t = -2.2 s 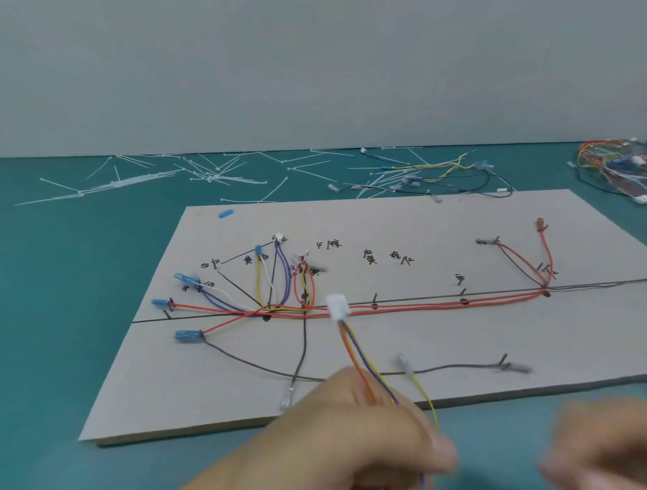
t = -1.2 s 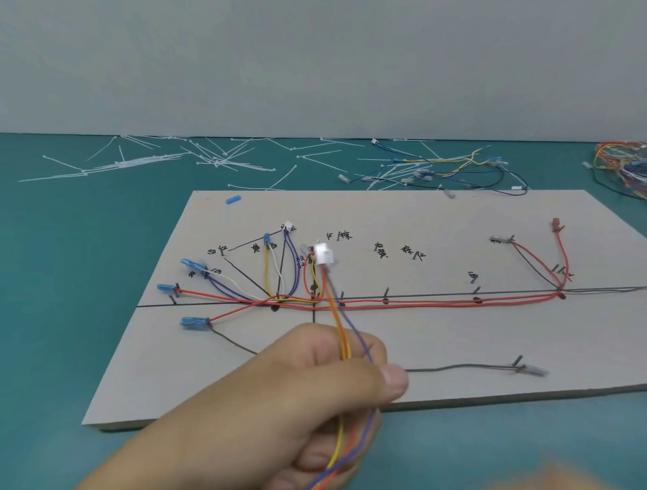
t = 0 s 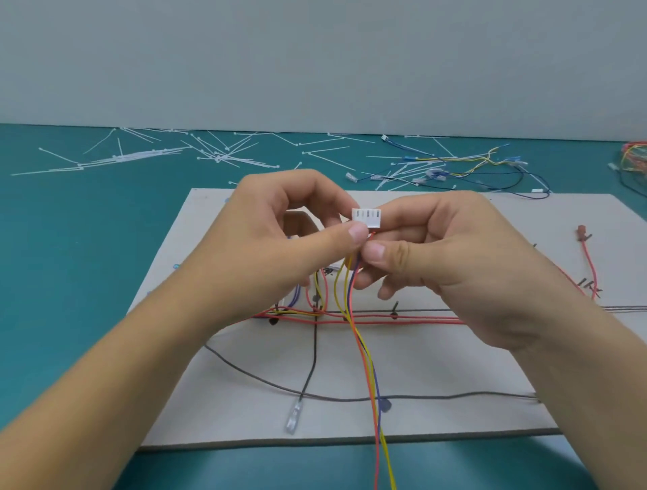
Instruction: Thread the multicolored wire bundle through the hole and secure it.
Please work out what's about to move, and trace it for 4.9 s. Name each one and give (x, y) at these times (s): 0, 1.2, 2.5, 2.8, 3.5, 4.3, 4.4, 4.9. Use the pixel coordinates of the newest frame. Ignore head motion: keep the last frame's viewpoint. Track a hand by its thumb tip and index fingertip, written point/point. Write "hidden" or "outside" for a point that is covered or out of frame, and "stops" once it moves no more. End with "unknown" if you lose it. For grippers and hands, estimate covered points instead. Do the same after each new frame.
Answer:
multicolored wire bundle with white connector: (356, 328) (361, 342) (408, 355) hidden hidden hidden hidden hidden
left hand: (357, 234)/(355, 224) (359, 254)/(366, 219) unknown
right hand: (364, 253)/(352, 235) (377, 251)/(359, 212) (428, 183)/(437, 203) unknown

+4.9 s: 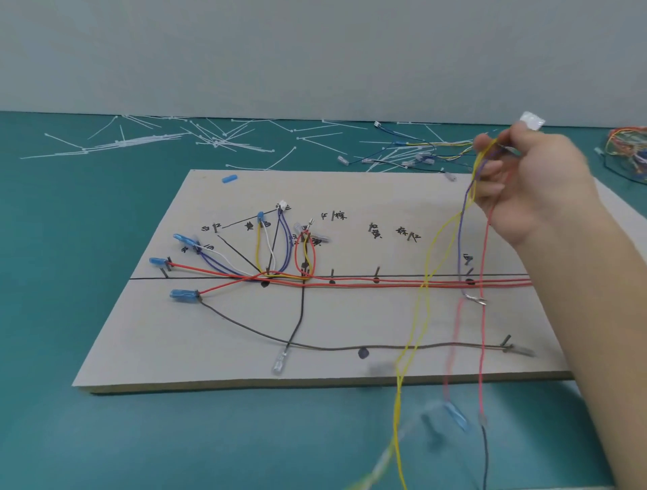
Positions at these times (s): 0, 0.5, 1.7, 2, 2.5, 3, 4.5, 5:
multicolored wire bundle with white connector: hidden hidden hidden (366, 301) (291, 293) (211, 311) (229, 266) (291, 272)

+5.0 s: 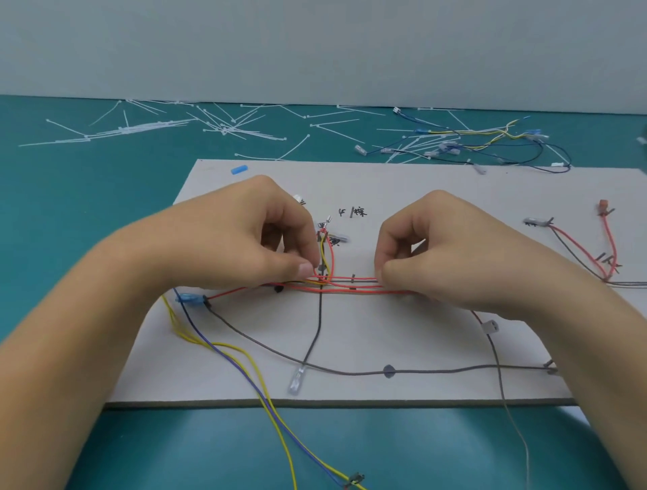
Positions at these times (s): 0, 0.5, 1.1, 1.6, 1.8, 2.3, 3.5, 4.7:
multicolored wire bundle with white connector: (308, 278) (293, 275) (320, 280) (329, 281) (331, 282) (353, 283) (323, 275) (354, 273)
left hand: (310, 265)/(316, 266) (292, 278)/(296, 267) (311, 276)/(313, 275) (322, 278)/(324, 275) (325, 279)/(325, 276) (350, 283)/(341, 276) (307, 272)/(311, 270) (342, 270)/(347, 276)
right hand: (388, 275)/(384, 285) (389, 269)/(385, 279) (393, 275)/(403, 278) (421, 286)/(432, 285) (426, 287)/(440, 291) (403, 282)/(406, 277) (420, 285)/(402, 281) (423, 234)/(419, 239)

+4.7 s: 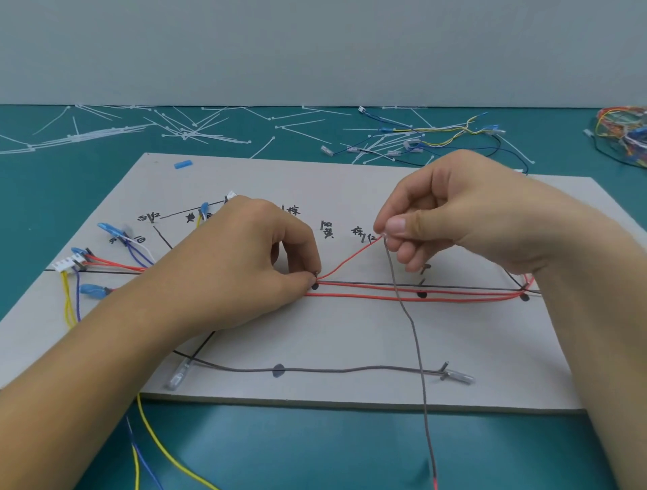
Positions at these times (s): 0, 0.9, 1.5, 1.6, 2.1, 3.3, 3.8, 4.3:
multicolored wire bundle with white connector: (321, 277) (326, 272) (338, 259) (322, 273) (321, 275) (307, 278) (305, 272) (308, 267)
left hand: (309, 275)/(314, 281) (307, 275)/(349, 274) (323, 257)/(341, 252) (311, 247)/(332, 248) (299, 247)/(314, 246) (266, 282)/(264, 271) (246, 219)/(240, 198) (284, 176)/(290, 178)
right hand: (388, 233)/(385, 239) (366, 213)/(379, 237) (375, 215)/(385, 239) (376, 216)/(384, 239) (371, 220)/(387, 237) (323, 275)/(330, 276) stops

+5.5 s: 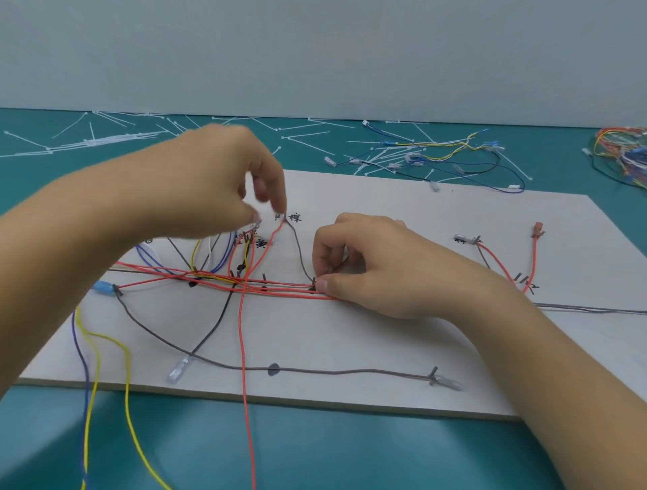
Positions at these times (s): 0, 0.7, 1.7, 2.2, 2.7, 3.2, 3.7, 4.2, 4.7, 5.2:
multicolored wire bundle with white connector: (306, 275) (298, 281) (313, 288) (302, 292) (321, 296) (319, 285) (322, 284) (323, 286) (322, 285) (285, 283)
left hand: (254, 216)/(285, 219) (260, 266)/(275, 263) (308, 275)/(309, 278) (312, 282)/(304, 285) (316, 280)/(307, 284) (317, 281)/(306, 284) (317, 283)/(315, 279) (313, 284)/(321, 289) (307, 284)/(313, 290) (275, 281)/(279, 278)
right hand: (316, 281)/(324, 279) (317, 282)/(326, 280) (331, 287)/(328, 290) (333, 327)/(333, 335) (344, 325)/(327, 295) (351, 288)/(332, 267) (402, 263)/(396, 272) (411, 288)/(418, 272) (422, 283)/(414, 287) (382, 289)/(380, 291)

